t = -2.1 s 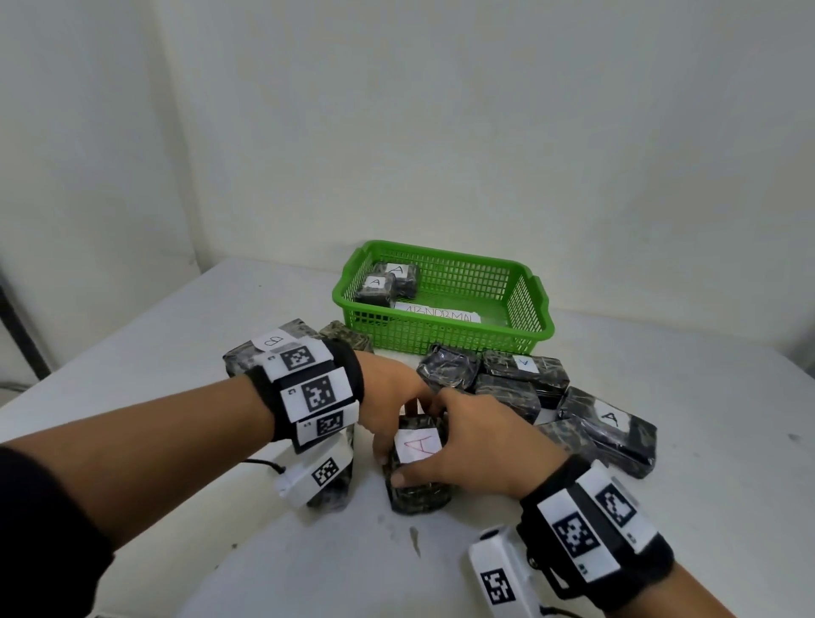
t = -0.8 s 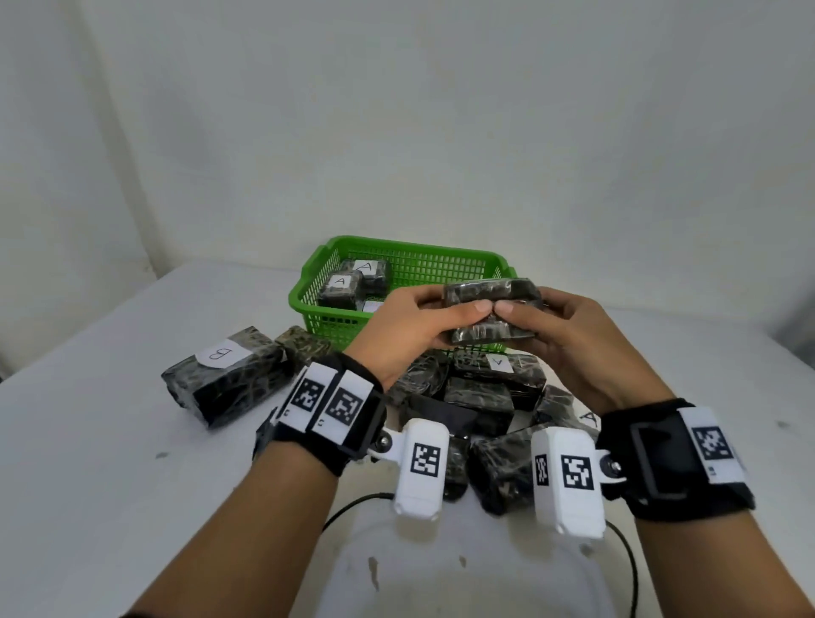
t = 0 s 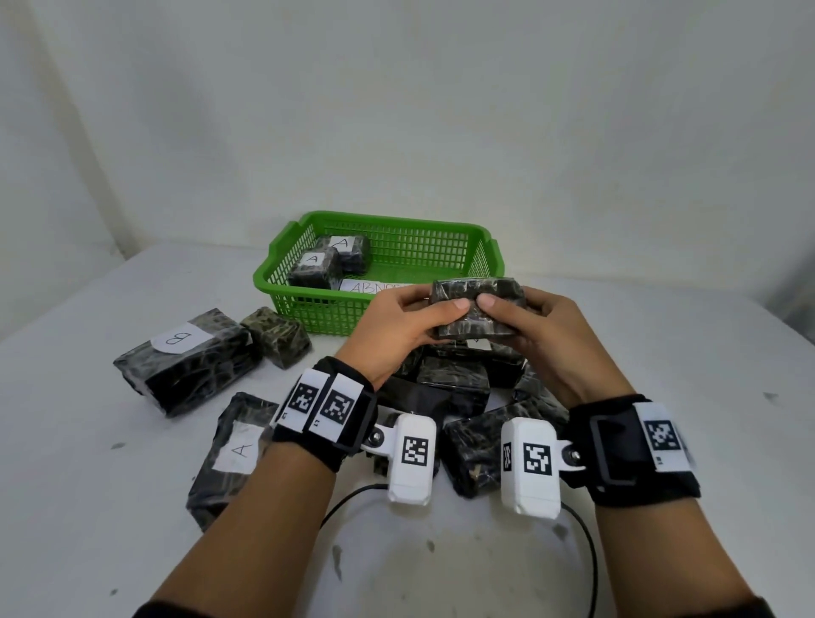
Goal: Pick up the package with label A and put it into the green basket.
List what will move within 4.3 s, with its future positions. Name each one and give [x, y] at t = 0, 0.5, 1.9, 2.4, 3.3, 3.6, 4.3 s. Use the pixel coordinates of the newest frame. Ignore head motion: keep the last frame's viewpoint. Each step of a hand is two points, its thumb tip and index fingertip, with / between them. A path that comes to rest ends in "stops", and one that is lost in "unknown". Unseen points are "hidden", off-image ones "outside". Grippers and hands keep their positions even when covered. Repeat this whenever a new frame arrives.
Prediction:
small dark package with red A label: [476, 307] [474, 310] [467, 312] [474, 325] [479, 321] [476, 336] [473, 318]
left hand: [461, 305]/[461, 297] [462, 346]/[454, 272] [456, 343]/[451, 285] [462, 328]/[456, 292] [475, 345]/[466, 287] [458, 337]/[463, 311] [465, 339]/[456, 298]
right hand: [487, 300]/[479, 290] [508, 299]/[481, 300] [495, 305]/[470, 311] [487, 325]/[481, 300] [492, 320]/[484, 309] [482, 331]/[481, 311] [489, 321]/[497, 284]

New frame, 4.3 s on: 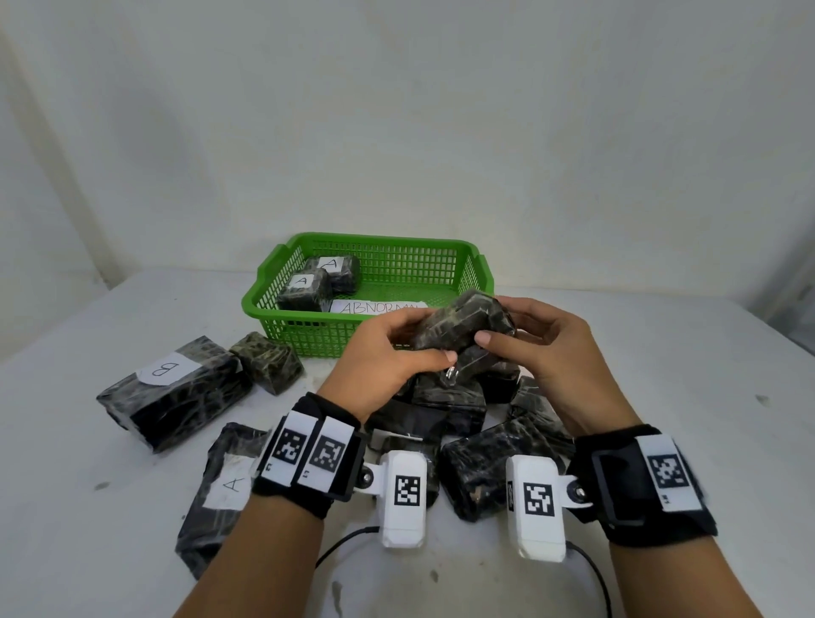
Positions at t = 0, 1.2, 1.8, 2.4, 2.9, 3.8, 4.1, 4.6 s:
small dark package with red A label: [465, 335] [468, 338] [463, 333] [464, 333] [464, 337] [463, 329] [459, 327] [443, 295]
left hand: [458, 357]/[447, 316] [458, 335]/[446, 317] [451, 358]/[437, 298] [450, 358]/[441, 301] [458, 344]/[448, 317] [454, 313]/[452, 333] [444, 333]/[438, 321] [436, 277]/[426, 290]
right hand: [482, 338]/[487, 300] [474, 332]/[480, 298] [467, 359]/[467, 312] [477, 334]/[467, 318] [480, 343]/[468, 318] [465, 354]/[473, 310] [481, 327]/[484, 300] [456, 275]/[458, 271]

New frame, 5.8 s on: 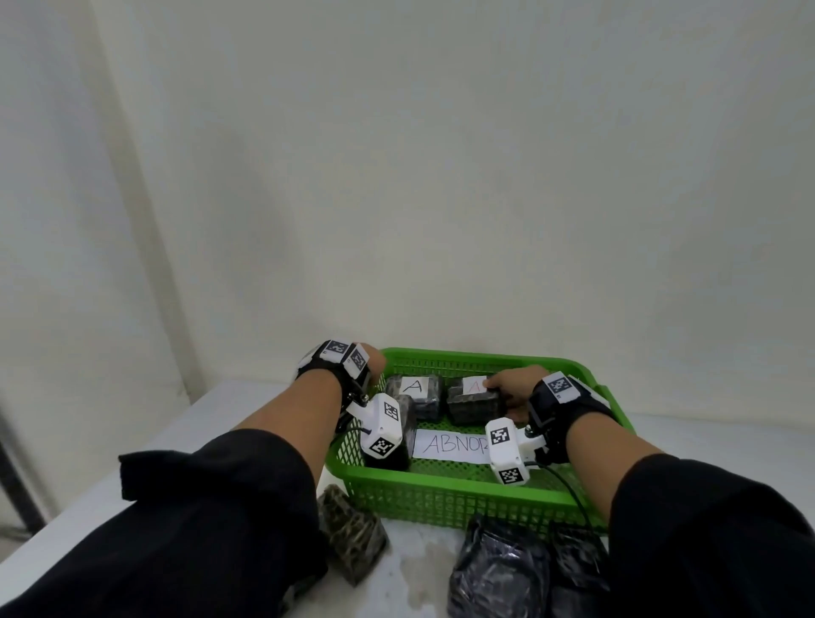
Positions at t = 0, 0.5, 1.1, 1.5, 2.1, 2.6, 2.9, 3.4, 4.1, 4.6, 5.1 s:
small brownish package with red A label: [353, 533] [353, 533] [353, 533] [353, 533] [346, 529] [350, 539] [369, 537] [481, 485] [567, 498] [590, 521] [601, 550]
left hand: [365, 384]/[359, 379] [363, 388]/[358, 384] [400, 334]/[380, 295] [362, 430]/[353, 358] [322, 539]/[332, 493] [337, 550]/[334, 513] [345, 555]/[345, 517] [465, 510]/[456, 461] [555, 522]/[538, 474] [584, 565]/[564, 492] outside/[592, 515]
right hand: [486, 389]/[493, 397] [474, 392]/[492, 398] [430, 343]/[463, 309] [337, 444]/[389, 359] [332, 573]/[364, 515] [366, 548]/[376, 543] [363, 568]/[373, 518] [482, 499]/[484, 474] [582, 516]/[573, 472] [611, 536]/[597, 480] [624, 576]/[600, 502]

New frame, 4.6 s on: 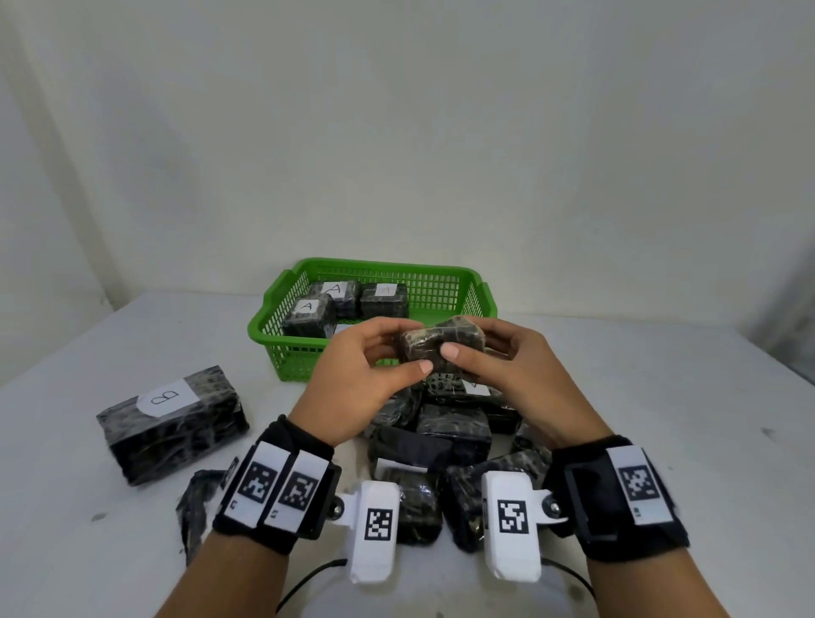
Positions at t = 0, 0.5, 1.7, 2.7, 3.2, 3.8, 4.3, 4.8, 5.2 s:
small brownish package with red A label: [441, 347] [445, 362] [433, 361] [426, 365] [425, 356] [429, 364] [426, 359] [418, 356] [428, 353]
left hand: [430, 368]/[423, 327] [436, 400]/[436, 335] [430, 403]/[423, 318] [417, 397]/[424, 332] [422, 390]/[421, 322] [420, 396]/[426, 337] [433, 400]/[426, 323] [435, 404]/[408, 337] [431, 387]/[417, 326]
right hand: [444, 343]/[450, 323] [449, 365]/[451, 339] [447, 358]/[447, 334] [432, 361]/[436, 342] [433, 349]/[435, 332] [432, 366]/[432, 347] [445, 361]/[443, 317] [429, 343]/[416, 349] [431, 343]/[416, 344]

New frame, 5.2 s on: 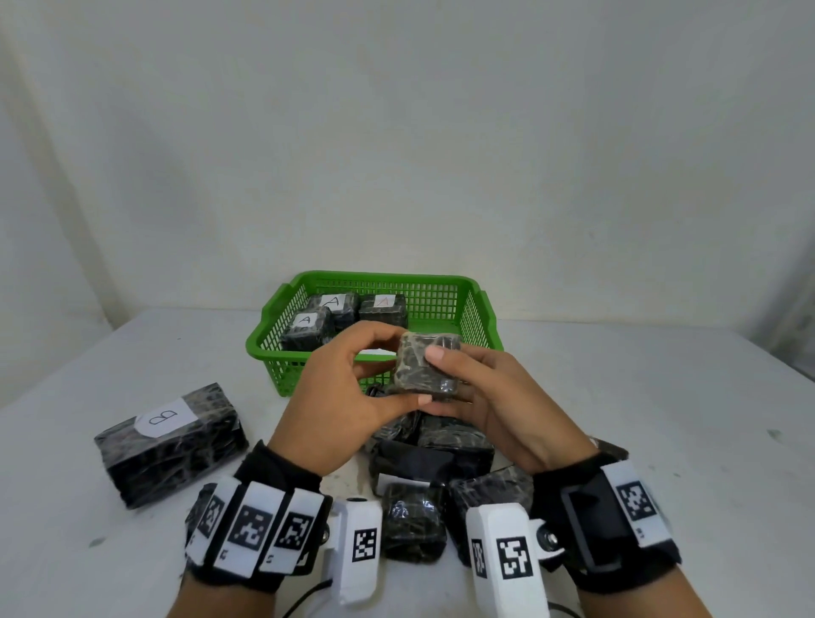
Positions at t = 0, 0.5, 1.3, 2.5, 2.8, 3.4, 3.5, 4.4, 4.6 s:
small brownish package with red A label: [427, 364] [420, 368] [422, 357] [418, 374] [416, 368] [416, 356] [410, 355] [324, 334] [310, 346]
left hand: [430, 399]/[414, 338] [429, 402]/[414, 344] [441, 402]/[404, 305] [429, 410]/[424, 347] [425, 402]/[416, 338] [396, 347]/[387, 326] [391, 345]/[383, 323] [281, 315]/[278, 323] [273, 325]/[272, 331]
right hand: [429, 354]/[414, 355] [419, 374]/[413, 355] [434, 368]/[422, 342] [426, 370]/[415, 355] [430, 353]/[420, 347] [436, 348]/[429, 338] [432, 349]/[422, 347] [328, 323]/[346, 330] [316, 338]/[332, 349]

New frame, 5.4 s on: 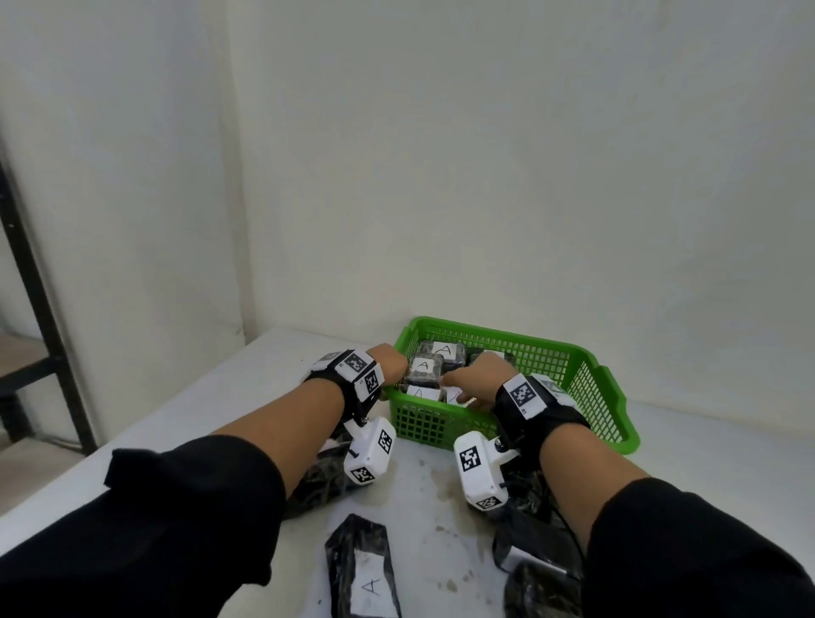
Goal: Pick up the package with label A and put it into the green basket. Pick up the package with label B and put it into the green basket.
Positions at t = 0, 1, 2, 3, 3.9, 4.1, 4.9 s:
large dark package with B label: [321, 478] [316, 468] [422, 428] [479, 433] [481, 442] [479, 442] [487, 457]
left hand: [396, 373]/[391, 377] [322, 468]/[305, 398] [399, 436]/[398, 387] [452, 471]/[446, 388] [462, 434]/[450, 391] [450, 442]/[449, 390] [450, 445]/[453, 400]
right hand: [441, 381]/[461, 392] [343, 474]/[351, 400] [431, 438]/[445, 383] [497, 448]/[507, 391] [492, 456]/[495, 416] [487, 439]/[495, 403] [489, 450]/[496, 406]

